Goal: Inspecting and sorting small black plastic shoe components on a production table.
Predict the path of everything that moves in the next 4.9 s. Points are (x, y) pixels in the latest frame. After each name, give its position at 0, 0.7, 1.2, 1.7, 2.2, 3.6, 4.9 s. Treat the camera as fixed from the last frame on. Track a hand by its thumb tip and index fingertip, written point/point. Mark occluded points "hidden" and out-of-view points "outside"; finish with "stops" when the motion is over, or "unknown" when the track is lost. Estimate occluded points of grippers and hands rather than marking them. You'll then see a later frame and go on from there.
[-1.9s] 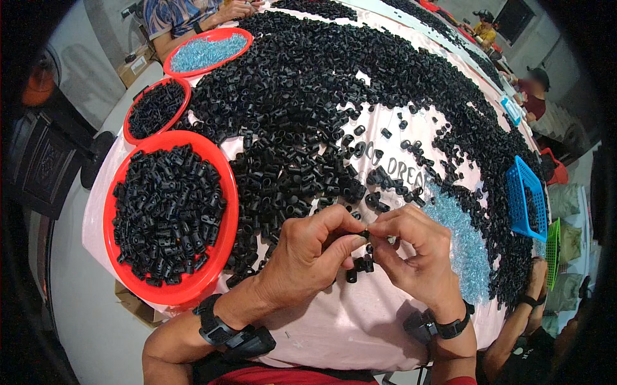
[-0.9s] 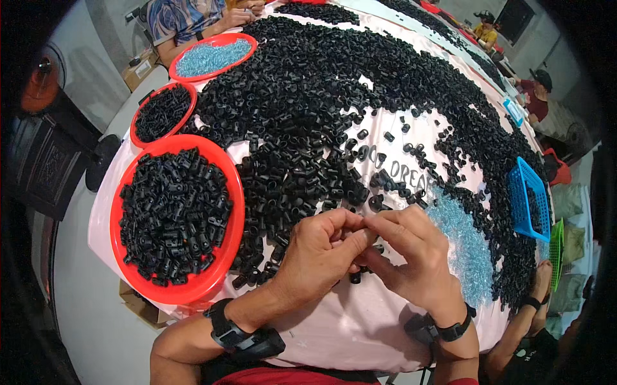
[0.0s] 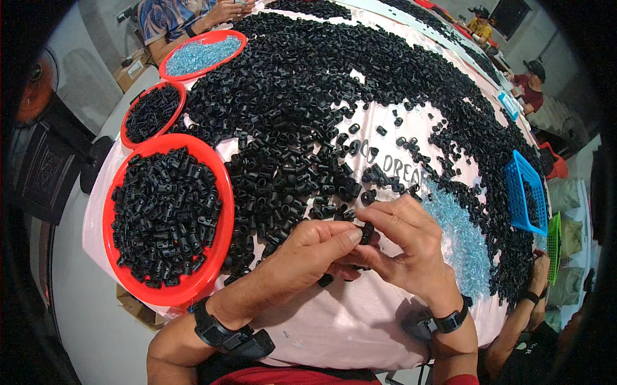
left hand: (356, 224)/(374, 239) (358, 229)/(371, 244) (358, 229)/(373, 248) (352, 216)/(372, 230) (357, 226)/(367, 229) (345, 229)/(356, 240) (264, 277)/(257, 252)
right hand: (359, 244)/(365, 211) (358, 249)/(360, 217) (355, 253)/(359, 220) (358, 241)/(364, 210) (356, 246)/(366, 205) (352, 253)/(360, 221) (346, 260)/(333, 239)

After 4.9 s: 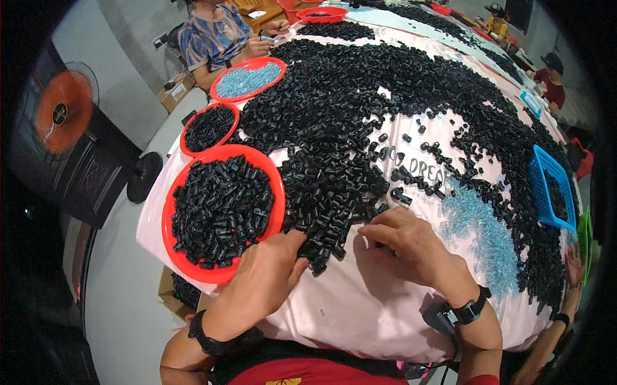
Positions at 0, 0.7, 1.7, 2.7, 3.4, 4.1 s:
left hand: (305, 263)/(300, 241) (340, 212)/(345, 189) (395, 229)/(400, 193) (388, 223)/(397, 202) (394, 210)/(399, 199) (390, 221)/(397, 215)
right hand: (377, 250)/(365, 230) (397, 225)/(390, 205) (441, 204)/(440, 204) (430, 201)/(429, 191) (427, 199)/(426, 195) (414, 217)/(405, 204)

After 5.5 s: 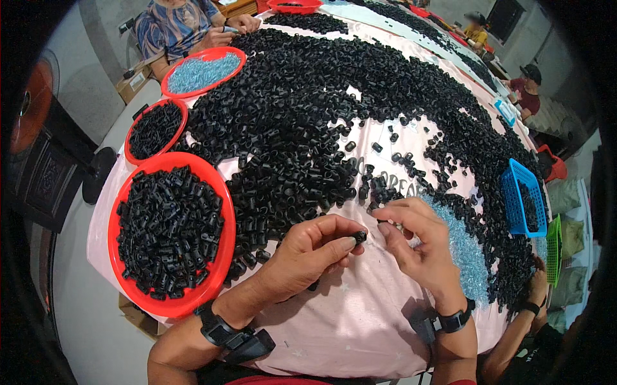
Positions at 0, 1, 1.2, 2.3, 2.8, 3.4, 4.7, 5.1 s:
small black plastic component: (360, 237) (362, 244) (365, 241) (362, 238) (359, 237) (361, 240) (361, 249) (360, 254)
left hand: (355, 241)/(365, 232) (357, 248)/(366, 238) (359, 246)/(368, 237) (360, 243)/(365, 235) (357, 244)/(362, 235) (355, 245)/(361, 234) (354, 255)/(357, 247) (352, 260)/(355, 252)
right hand: (382, 232)/(376, 219) (382, 245)/(369, 231) (382, 244)/(371, 230) (383, 237)/(373, 221) (381, 240)/(371, 225) (376, 242)/(368, 228) (374, 257)/(369, 244) (375, 264)/(371, 252)

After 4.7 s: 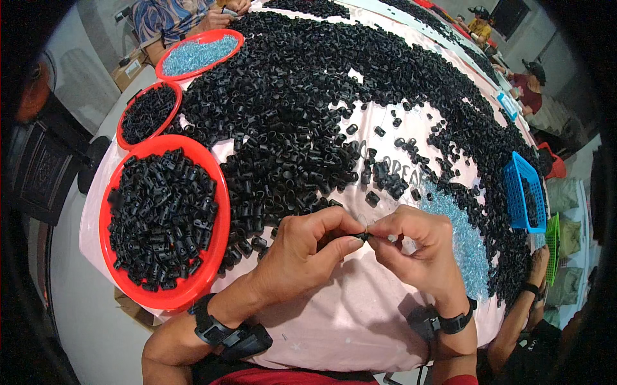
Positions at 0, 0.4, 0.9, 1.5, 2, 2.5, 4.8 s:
left hand: (355, 243)/(358, 234) (353, 248)/(356, 240) (355, 248)/(355, 242) (359, 234)/(366, 222) (362, 240)/(369, 226) (358, 238)/(365, 224) (359, 239)/(370, 235)
right hand: (375, 245)/(371, 231) (376, 252)/(373, 240) (376, 252)/(371, 239) (384, 236)/(383, 228) (381, 233)/(379, 227) (379, 236)/(377, 225) (356, 256)/(359, 218)

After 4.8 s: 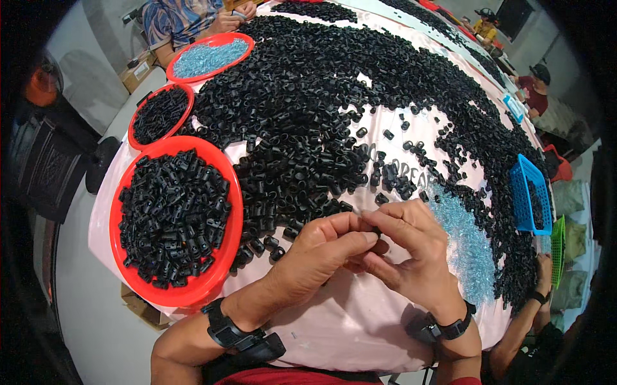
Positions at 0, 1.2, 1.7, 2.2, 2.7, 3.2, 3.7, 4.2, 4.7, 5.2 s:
large red plate with yellow emblem: (176, 221) (176, 221) (176, 221) (176, 221) (176, 221) (176, 221) (179, 216) (179, 209) (159, 212) (109, 236)
batch of assembled black plastic parts: (174, 218) (174, 218) (174, 218) (174, 218) (174, 218) (174, 218) (171, 221) (170, 222) (156, 232) (93, 273)
small black plastic component: (376, 233) (377, 237) (388, 226) (396, 234) hidden hidden hidden hidden hidden hidden
left hand: (369, 236)/(380, 233) (371, 234)/(387, 251) (356, 202)/(377, 217) (346, 201)/(360, 212) (355, 232)/(359, 239) (188, 209)/(181, 184) (113, 212)/(104, 196) (109, 231)/(117, 233) (89, 241)/(96, 229) (74, 277)/(75, 268)
right hand: (366, 253)/(370, 216) (365, 251)/(369, 220) (373, 240)/(381, 206) (372, 249)/(386, 210) (362, 264)/(367, 218) (365, 265)/(351, 228) (381, 241)/(379, 226) (352, 370)/(353, 355) (390, 384)/(386, 373) (378, 347)/(381, 332)

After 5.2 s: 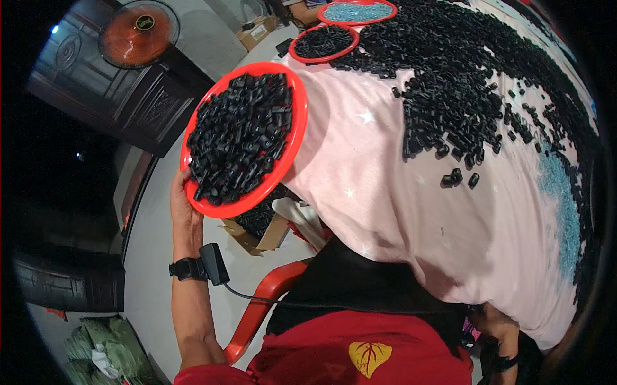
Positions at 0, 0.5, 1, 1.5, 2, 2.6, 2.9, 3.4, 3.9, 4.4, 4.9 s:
large red plate with yellow emblem: (245, 140) (211, 193) (251, 209) (245, 216) (214, 206) (301, 129) (345, 126) (344, 131) (340, 136) (362, 111) (362, 111)
batch of assembled black plastic parts: (240, 139) (206, 192) (245, 199) (258, 204) (258, 204) (258, 204) (258, 204) (258, 204) (258, 204) hidden hidden
left hand: (187, 169)/(192, 161) (182, 223)/(187, 214) (226, 231)/(229, 225) (227, 247)/(232, 245) (200, 234)/(207, 232) (226, 137)/(231, 132) (276, 125)/(276, 130) (282, 131)/(269, 118) (275, 133)/(264, 116) (376, 173)/(382, 145) (399, 216)/(408, 207)
right hand: (470, 316)/(476, 303) (472, 312)/(482, 298) (477, 329)/(491, 321) (472, 333)/(477, 321) (474, 330)/(487, 315) (470, 332)/(467, 334) (469, 336)/(468, 325) (492, 233)/(490, 198) (460, 150)/(458, 112) (568, 118)/(574, 120) (555, 100)/(572, 117)

